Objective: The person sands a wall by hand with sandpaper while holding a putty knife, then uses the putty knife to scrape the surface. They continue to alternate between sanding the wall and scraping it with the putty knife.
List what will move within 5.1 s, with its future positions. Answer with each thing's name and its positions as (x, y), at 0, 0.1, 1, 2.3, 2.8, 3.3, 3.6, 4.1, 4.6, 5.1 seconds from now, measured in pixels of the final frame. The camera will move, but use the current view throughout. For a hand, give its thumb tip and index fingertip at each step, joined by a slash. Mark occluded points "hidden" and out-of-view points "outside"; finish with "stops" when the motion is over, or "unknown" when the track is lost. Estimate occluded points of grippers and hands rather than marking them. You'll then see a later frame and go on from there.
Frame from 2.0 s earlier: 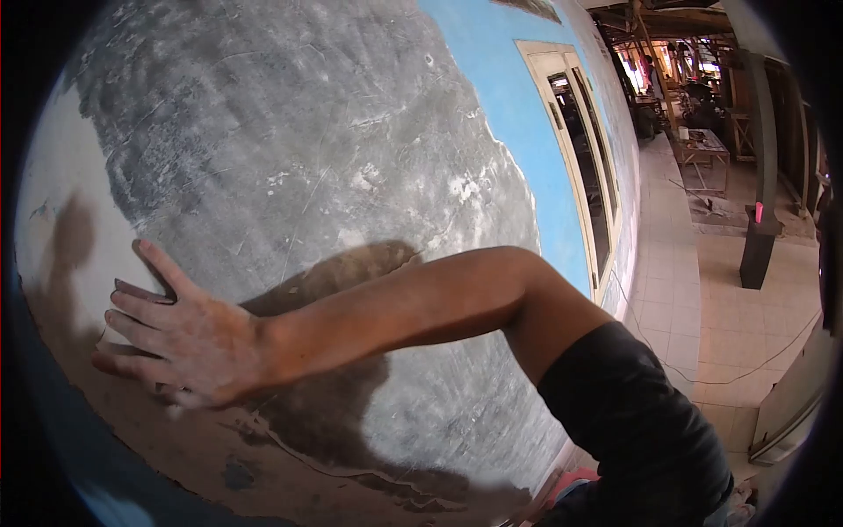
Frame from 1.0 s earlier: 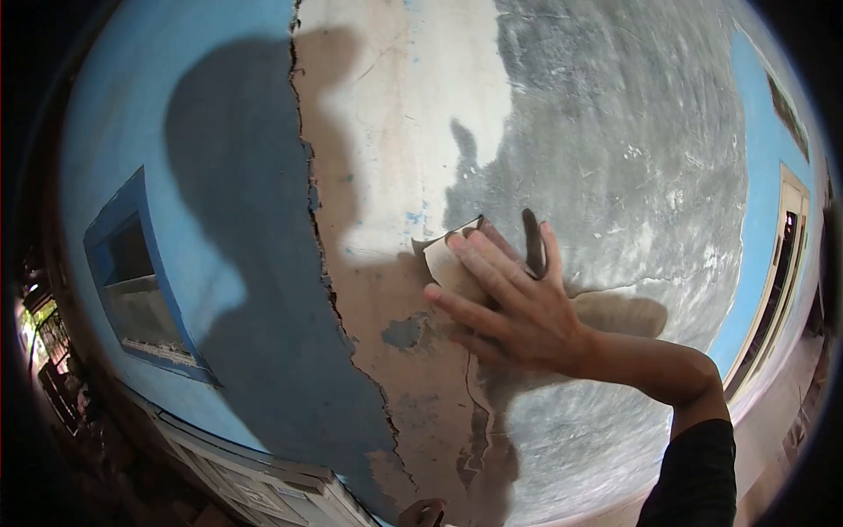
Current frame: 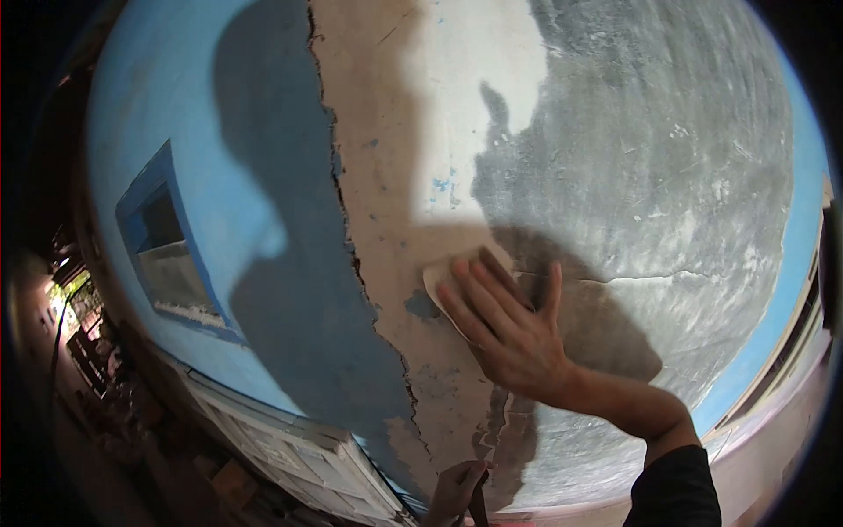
folded sandpaper piece: (461, 287) (461, 331) (446, 430) (486, 449) (513, 454) (500, 453) (456, 408) (506, 268) (516, 274) (515, 292)
putty knife: (477, 501) (468, 505) (474, 475) (560, 448) (551, 426) (530, 466) (574, 452) (703, 409) (664, 415) (674, 409)
curled sandpaper piece: hidden hidden hidden (528, 470) (540, 474) (552, 477) (559, 479) (678, 432) (647, 422) (652, 422)
left hand: (479, 465)/(488, 467) (469, 466)/(477, 466) (444, 442)/(453, 448) (487, 447)/(480, 444) (531, 477)/(520, 463) (513, 456)/(522, 458) (483, 413)/(473, 398) (532, 298)/(493, 252) (552, 305)/(494, 255) (552, 328)/(501, 281)
right hand: (468, 332)/(448, 289) (471, 370)/(453, 338) (491, 476)/(474, 451) (547, 475)/(545, 471) (536, 459)/(534, 460) (522, 491)/(522, 479) (567, 484)/(568, 475) (688, 431)/(678, 429) (655, 429)/(648, 417) (643, 420)/(641, 415)

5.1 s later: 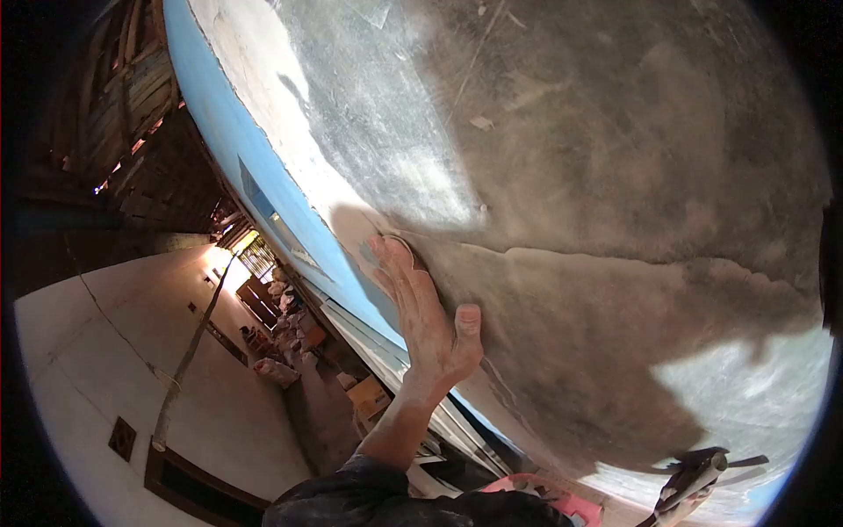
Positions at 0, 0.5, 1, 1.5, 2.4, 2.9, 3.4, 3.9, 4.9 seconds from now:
folded sandpaper piece: (399, 253) (391, 241) (373, 217) (384, 226) (391, 247) (401, 238) (369, 210) (364, 208) (370, 218)
putty knife: (727, 480) (731, 488) (716, 494) (711, 492) (717, 488) (720, 488) (718, 489) (717, 492) (727, 485)
curled sandpaper piece: (695, 481) (695, 484) (694, 477) (680, 473) (680, 475) (682, 475) (684, 473) (685, 475) (697, 473)
left hand: (475, 304)/(392, 239) (458, 279)/(381, 223) (463, 267)/(368, 205) (471, 284)/(372, 205) (464, 290)/(388, 229) (478, 296)/(394, 226) (440, 258)/(361, 197) (439, 250)/(354, 196) (440, 258)/(356, 199)
right hand: (688, 471)/(691, 463) (689, 468)/(684, 470) (693, 470)/(683, 473) (684, 469)/(675, 468) (680, 476)/(670, 473) (682, 479)/(684, 469) (682, 485)/(691, 467) (682, 488)/(698, 463) (683, 477)/(696, 483)

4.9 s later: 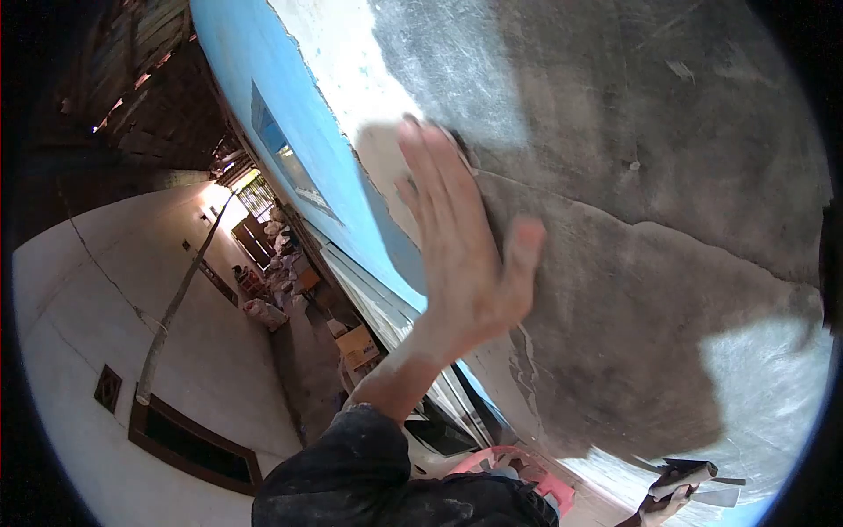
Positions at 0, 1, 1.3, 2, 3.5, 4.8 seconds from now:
folded sandpaper piece: (445, 148) (452, 179) (408, 100) (419, 100) (451, 153) (400, 95)
left hand: (532, 214)/(424, 122) (528, 264)/(442, 160) (492, 191)/(401, 103) (507, 174)/(406, 88) (550, 240)/(434, 134) (499, 175)/(402, 98)
right hand: (670, 479)/(682, 488) (681, 492)/(694, 470) (682, 492)/(696, 467) (685, 490)/(684, 474) (684, 485)/(689, 470) (686, 487)/(681, 474)

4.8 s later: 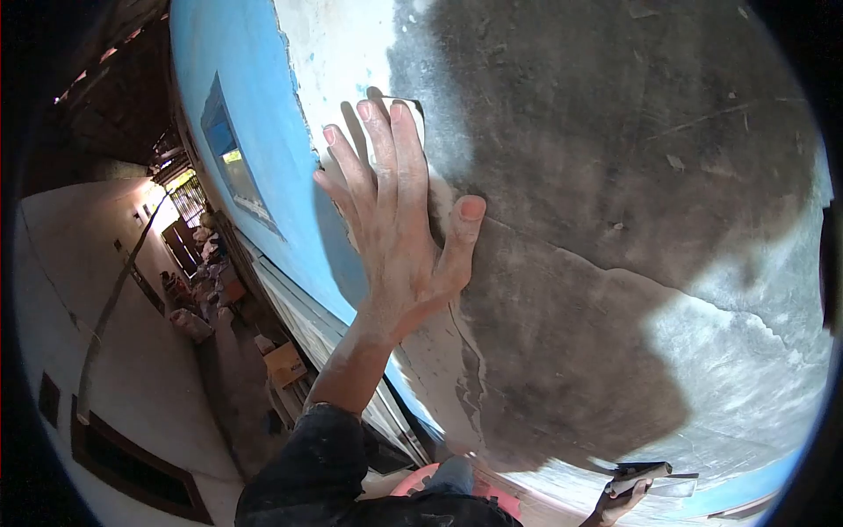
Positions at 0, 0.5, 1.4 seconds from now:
folded sandpaper piece: (402, 124) (412, 150) (434, 180)
left hand: (487, 216)/(401, 126) (497, 243)/(413, 144) (511, 262)/(418, 155)

